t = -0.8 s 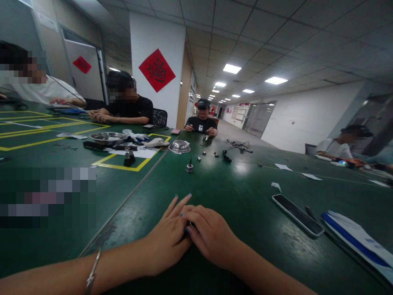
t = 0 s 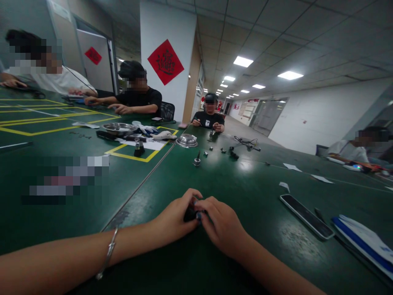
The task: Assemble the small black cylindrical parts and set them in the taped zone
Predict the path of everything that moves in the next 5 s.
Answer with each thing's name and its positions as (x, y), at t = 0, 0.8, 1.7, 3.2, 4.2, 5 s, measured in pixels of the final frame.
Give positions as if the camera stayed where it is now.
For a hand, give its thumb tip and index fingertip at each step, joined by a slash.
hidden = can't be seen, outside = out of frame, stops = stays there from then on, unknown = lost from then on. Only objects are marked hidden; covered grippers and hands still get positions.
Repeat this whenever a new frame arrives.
left hand: (197, 220)/(202, 201) (201, 224)/(204, 203) (202, 223)/(206, 197) (203, 225)/(209, 203) stops
right hand: (202, 215)/(195, 210) (201, 226)/(194, 219) (202, 220)/(195, 216) (203, 223)/(195, 216) (202, 223)/(194, 213) (202, 221)/(194, 211)

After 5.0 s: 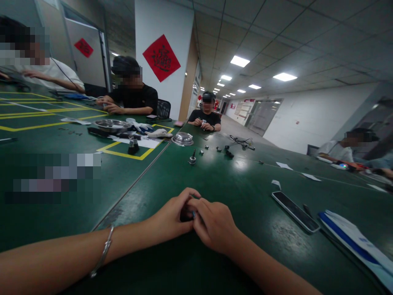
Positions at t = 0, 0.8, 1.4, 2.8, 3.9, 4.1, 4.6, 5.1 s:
small black cylindrical part: (185, 214) (186, 215) (187, 215) (179, 202) hidden hidden hidden (129, 149)
small black cylindrical part: (132, 148) (132, 148) (132, 148) (132, 148) (134, 144) (141, 147) (145, 149) (163, 157)
left hand: (197, 223)/(201, 201) (197, 223)/(202, 204) (198, 223)/(202, 203) (174, 209)/(179, 206) (138, 149)/(130, 144) (144, 148)/(140, 146) (146, 151)/(144, 151) (165, 160)/(164, 158)
right hand: (196, 218)/(188, 208) (196, 221)/(187, 213) (196, 219)/(193, 217) (198, 225)/(193, 203) (198, 219)/(190, 202) (197, 217)/(191, 203) (194, 221)/(189, 207) (192, 224)/(188, 208)

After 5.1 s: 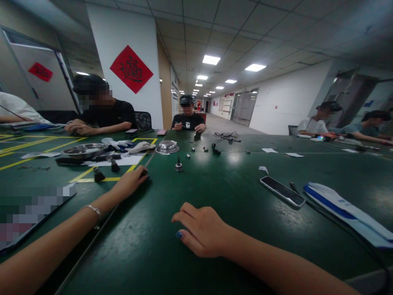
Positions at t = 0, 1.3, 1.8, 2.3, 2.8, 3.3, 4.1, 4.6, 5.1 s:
small black cylindrical part: (144, 173) (180, 208) (178, 208) (178, 211) (179, 211) stops
left hand: (147, 176)/(146, 174) (190, 214)/(186, 211) (190, 216)/(192, 206) (194, 219)/(195, 192) (195, 219)/(196, 195) (195, 219)/(197, 198) (194, 220)/(195, 191) (195, 220)/(196, 196) (194, 222)/(194, 193)
right hand: (177, 237)/(173, 221) (190, 210)/(187, 207) (187, 216)/(181, 211) (189, 210)/(184, 205) (190, 214)/(183, 209) (189, 214)/(183, 208) (190, 215)/(184, 210) (187, 215)/(184, 207) (187, 214)/(182, 210)

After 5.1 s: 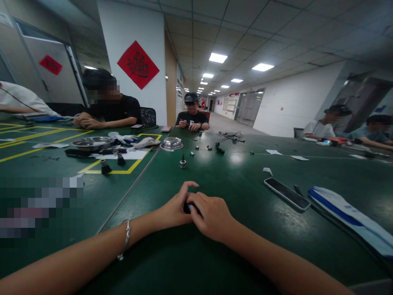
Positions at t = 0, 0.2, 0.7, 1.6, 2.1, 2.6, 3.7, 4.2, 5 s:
small black cylindrical part: (187, 208) (188, 208) (187, 208) (188, 208) (187, 203) (164, 211) hidden hidden hidden
left hand: (199, 217)/(199, 189) (199, 217)/(200, 190) (199, 218)/(201, 192) (199, 217)/(202, 189) (194, 209)/(201, 185) (161, 218)/(171, 213) (126, 162)/(121, 157) (125, 162)/(119, 152) (131, 160)/(125, 160)
right hand: (192, 209)/(187, 205) (193, 208)/(187, 204) (194, 208)/(189, 206) (193, 207)/(192, 198) (192, 211)/(188, 198) (190, 220)/(183, 211) (188, 224)/(180, 219) stops

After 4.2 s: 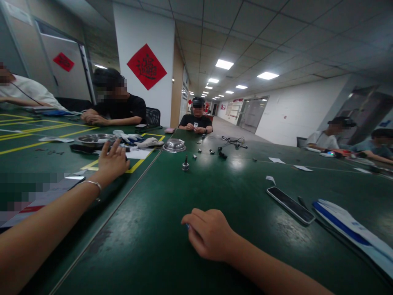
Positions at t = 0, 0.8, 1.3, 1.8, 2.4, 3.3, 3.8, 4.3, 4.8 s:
small black cylindrical part: hidden hidden hidden hidden (157, 166) (156, 172) (151, 168) (158, 172) (197, 211)
left hand: (129, 161)/(123, 151) (135, 160)/(129, 159) (128, 158)/(128, 162) (132, 158)/(133, 162) (155, 170)/(157, 171) (160, 176)/(159, 171) (152, 170)/(153, 164) (160, 176)/(161, 175) (196, 214)/(201, 211)
right hand: (190, 231)/(182, 226) (190, 232)/(182, 228) (191, 232)/(183, 227) (190, 233)/(182, 228) (190, 237)/(181, 230) (189, 240)/(182, 235) (190, 242)/(182, 237) (189, 242)/(181, 237) (196, 215)/(190, 207)

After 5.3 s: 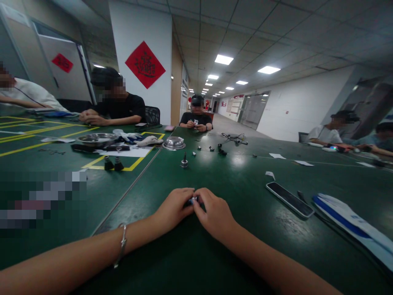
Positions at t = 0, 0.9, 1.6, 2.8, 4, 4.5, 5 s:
small black cylindrical part: (192, 201) (190, 206) (187, 206) (187, 207) (170, 176) (137, 164) (136, 165)
left hand: (197, 207)/(198, 204) (197, 215)/(202, 203) (197, 215)/(192, 212) (198, 217)/(200, 212) (174, 182)/(171, 179) (139, 165)/(134, 157) (141, 164)/(136, 163)
right hand: (195, 202)/(194, 200) (199, 204)/(194, 203) (196, 208)/(190, 206) (194, 208)/(189, 200) (194, 203)/(192, 190) (193, 206)/(190, 194) (192, 209)/(186, 199)

